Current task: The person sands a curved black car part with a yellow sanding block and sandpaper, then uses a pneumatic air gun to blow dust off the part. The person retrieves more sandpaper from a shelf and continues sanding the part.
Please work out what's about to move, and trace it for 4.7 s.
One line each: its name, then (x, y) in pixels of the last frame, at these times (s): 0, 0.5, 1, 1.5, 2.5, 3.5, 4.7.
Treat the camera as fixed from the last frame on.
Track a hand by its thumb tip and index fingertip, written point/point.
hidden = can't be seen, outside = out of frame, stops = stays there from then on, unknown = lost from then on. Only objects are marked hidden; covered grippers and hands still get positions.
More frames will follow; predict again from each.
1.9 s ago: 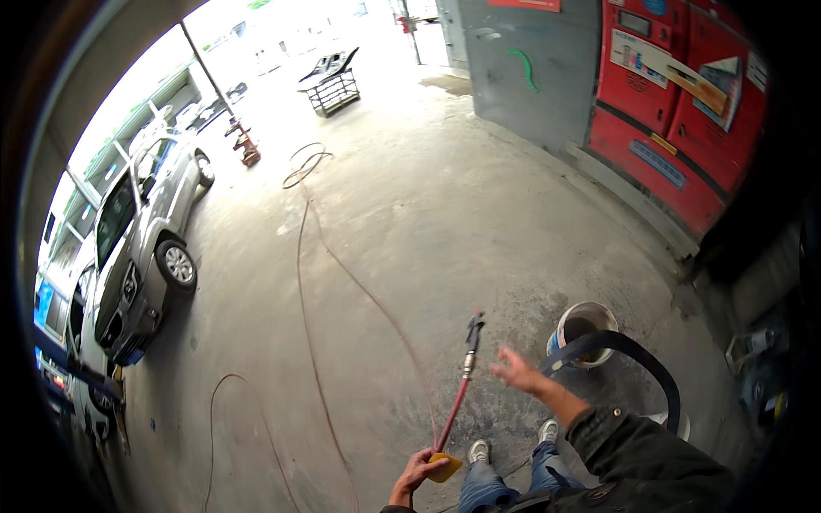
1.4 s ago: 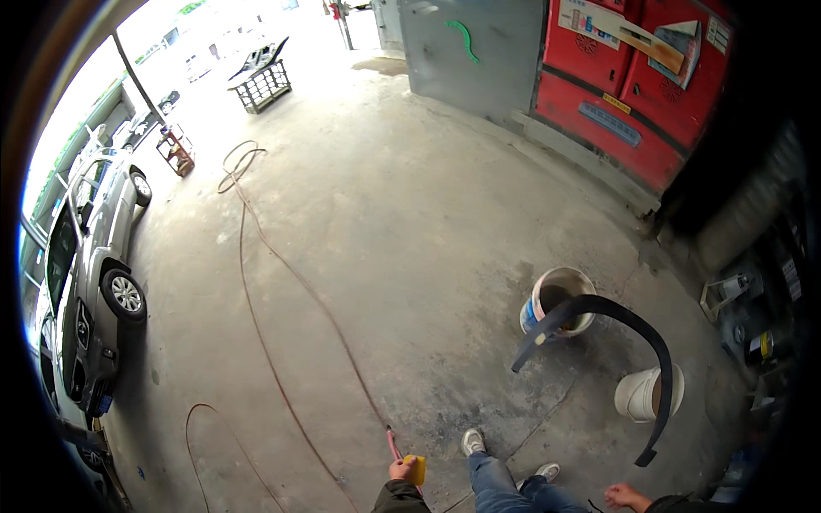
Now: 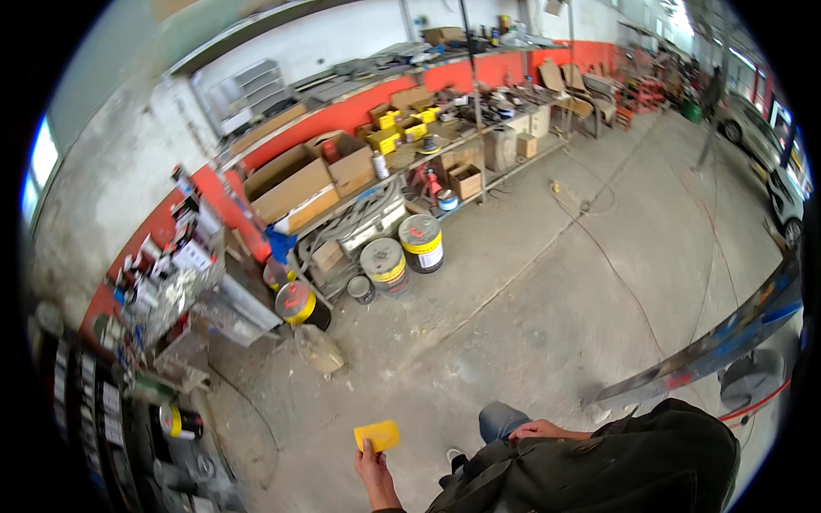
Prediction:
yellow plastic spreader block: (377, 436) (376, 251) (355, 129) (345, 94) (366, 73) hidden hidden
metal putty plate with yellow spots: hidden hidden hidden (421, 51) (423, 49) (500, 88) (553, 90)
dark metal scraper blade: hidden hidden hidden hidden (431, 42) (548, 91) (585, 91)
left hand: (364, 440)/(368, 441) (368, 263)/(371, 264) (349, 137)/(352, 138) (342, 95)/(344, 99) (393, 84)/(397, 88) (499, 84)/(497, 85) (552, 86)/(551, 87)
right hand: (517, 435)/(510, 439) (503, 310)/(492, 316) (484, 216)/(481, 220) (465, 111)/(466, 113) (428, 46)/(433, 50) (549, 92)/(552, 90) (587, 92)/(588, 91)

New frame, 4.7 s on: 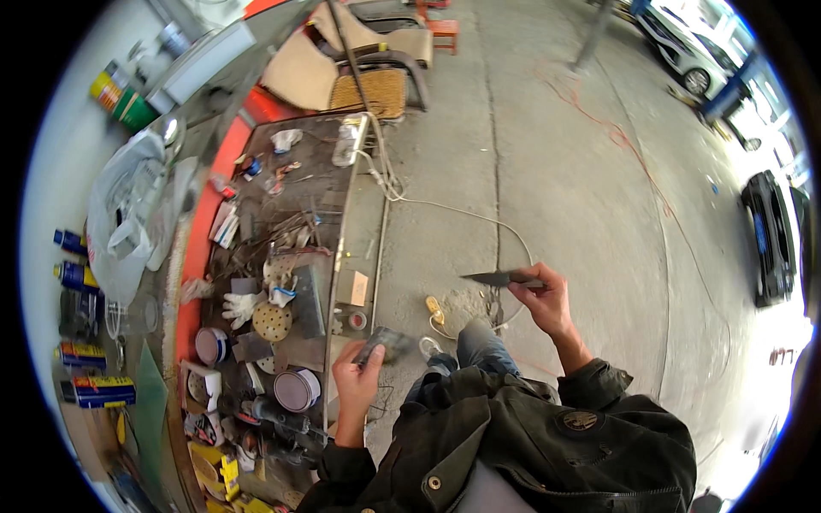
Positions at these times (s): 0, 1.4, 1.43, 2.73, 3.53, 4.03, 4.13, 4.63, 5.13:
metal putty plate with yellow spots: (384, 345) (429, 470) (431, 471) (373, 457) (347, 395) hidden hidden hidden (334, 388)
dark metal scraper blade: (500, 277) (411, 479) (414, 480) (349, 465) (287, 388) (297, 388) (298, 388) (286, 388) (272, 387)
round mauve can lid: (293, 390) (285, 394) (287, 392) (298, 329) (290, 348) stops
left hand: (377, 348)/(372, 345) (435, 492)/(429, 487) (438, 494)/(432, 489) (375, 482)/(368, 477) (344, 398)/(341, 401) (339, 386)/(338, 387) (340, 387)/(339, 387) (344, 388)/(340, 386) (334, 400)/(332, 399)
right hand: (512, 287)/(515, 281) (297, 379)/(288, 370) (294, 377)/(285, 367) (303, 320)/(302, 314) (287, 386)/(284, 383) (296, 386)/(297, 386) (297, 385)/(300, 387) (297, 387)/(298, 388) (265, 379)/(264, 385)

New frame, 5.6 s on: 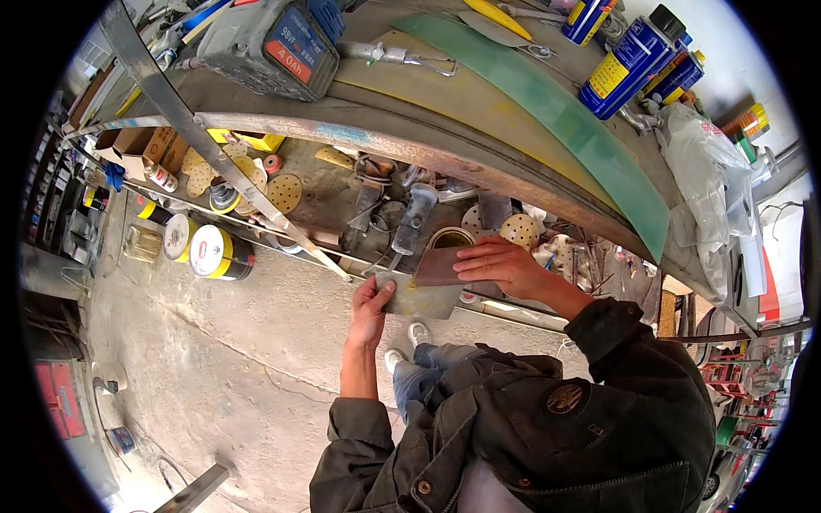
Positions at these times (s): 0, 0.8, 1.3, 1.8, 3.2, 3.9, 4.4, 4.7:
metal putty plate with yellow spots: (418, 298) (421, 309) (374, 340) (341, 373) (149, 421) (117, 374) (101, 342) (98, 357)
dark metal scraper blade: (446, 265) (445, 272) (347, 322) (311, 361) (145, 427) (107, 373) (89, 337) (87, 362)
round mauve can lid: (514, 277) (514, 277) (516, 274) (474, 247) hidden (263, 278) (263, 278) hidden
left hand: (391, 282)/(396, 276) (390, 303)/(398, 296) (347, 344)/(352, 330) (314, 385)/(317, 373) (153, 440)/(149, 435) (92, 372)/(95, 363) (93, 348)/(98, 339) (92, 365)/(94, 358)
right hand: (483, 273)/(463, 276) (463, 278)/(457, 267) (494, 298)/(516, 264) (462, 275)/(482, 231) (220, 303)/(228, 306) (119, 274)/(122, 272) (97, 186)/(103, 180) (88, 124)/(94, 109)

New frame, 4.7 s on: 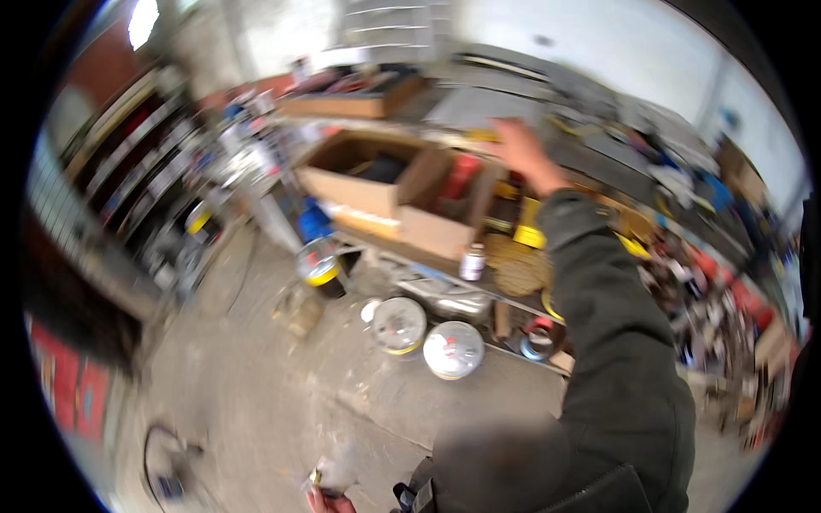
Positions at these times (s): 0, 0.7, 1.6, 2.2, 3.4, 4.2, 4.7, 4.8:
yellow plastic spreader block: (482, 135) (276, 315) (169, 499) outside outside outside outside outside
metal putty plate with yellow spots: (333, 475) outside outside hidden outside outside stops
dark metal scraper blade: (281, 473) outside outside hidden outside outside stops
left hand: (316, 487)/(314, 474) outside outside unknown
right hand: (492, 144)/(496, 130) (266, 329)/(257, 331) (159, 503)/(161, 501) outside outside outside outside outside

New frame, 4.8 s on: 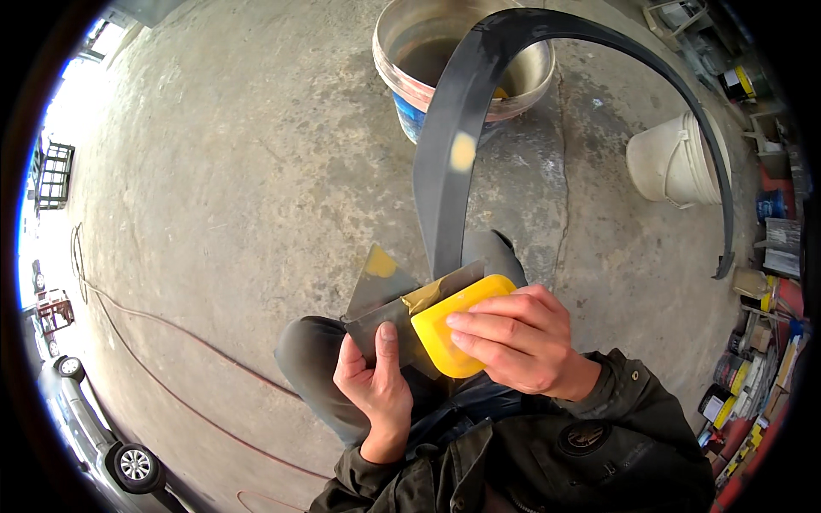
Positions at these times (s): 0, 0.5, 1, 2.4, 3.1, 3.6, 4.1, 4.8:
yellow plastic spreader block: (462, 326) (500, 317) (537, 183) (486, 126) (465, 221) (455, 286) (512, 164) (495, 104)
metal putty plate with yellow spots: (405, 321) (405, 325) (478, 360) (483, 365) (481, 377) (480, 382) (480, 378) (478, 375)
dark metal scraper blade: (381, 280) (362, 287) (448, 325) (463, 325) (459, 335) (459, 341) (460, 337) (460, 333)
left hand: (384, 327)/(381, 319) (365, 334)/(365, 320) (442, 356)/(441, 343) (447, 355)/(450, 347) (445, 364)/(446, 354) stops
right hand: (471, 342)/(465, 335) (498, 329)/(504, 308) (535, 182)/(536, 171) (488, 131)/(486, 119) (475, 223)/(468, 212) (468, 294)/(465, 279) (509, 172)/(515, 163) (495, 111)/(499, 103)

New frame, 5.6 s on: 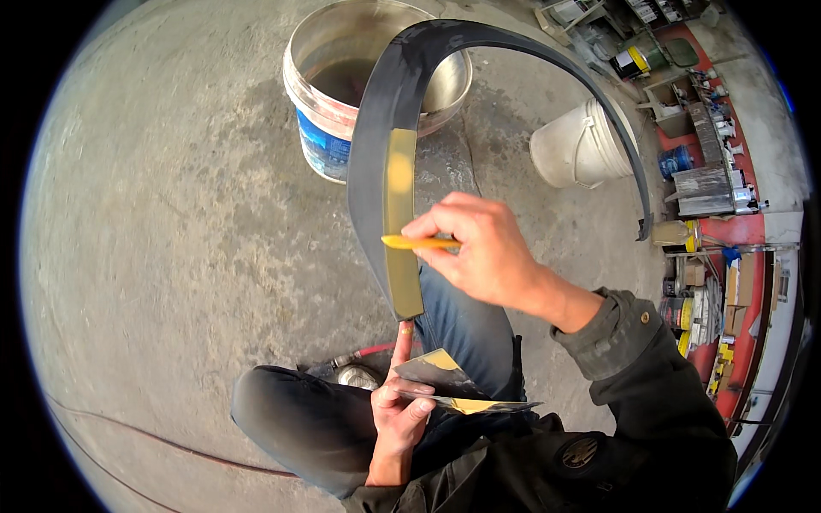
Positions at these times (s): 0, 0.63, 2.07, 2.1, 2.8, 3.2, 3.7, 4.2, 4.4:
yellow plastic spreader block: (419, 242) (450, 296) (373, 169) (372, 174) (401, 295) (365, 174) (379, 203) (462, 350) (437, 359)
metal putty plate with yellow spots: (472, 405) (474, 400) (484, 404) (484, 404) (480, 400) (493, 400) (490, 394) (384, 348) (392, 346)
dark metal scraper blade: (436, 372) (440, 368) (453, 361) (452, 362) (446, 360) (465, 359) (461, 350) (330, 318) (345, 316)
left hand: (434, 406)/(429, 395) (435, 404)/(431, 391) (448, 401)/(446, 389) (448, 400)/(446, 389) (441, 398)/(438, 389) (455, 399)/(455, 388) (452, 394)/(453, 383) (351, 370)/(346, 352) (363, 369)/(358, 351)
right hand: (430, 246)/(422, 234) (450, 305)/(446, 289) (376, 171)/(373, 160) (377, 177)/(373, 166) (406, 300)/(404, 293) (371, 179)/(368, 166) (381, 200)/(380, 186) (494, 366)/(477, 366) (456, 381)/(448, 382)

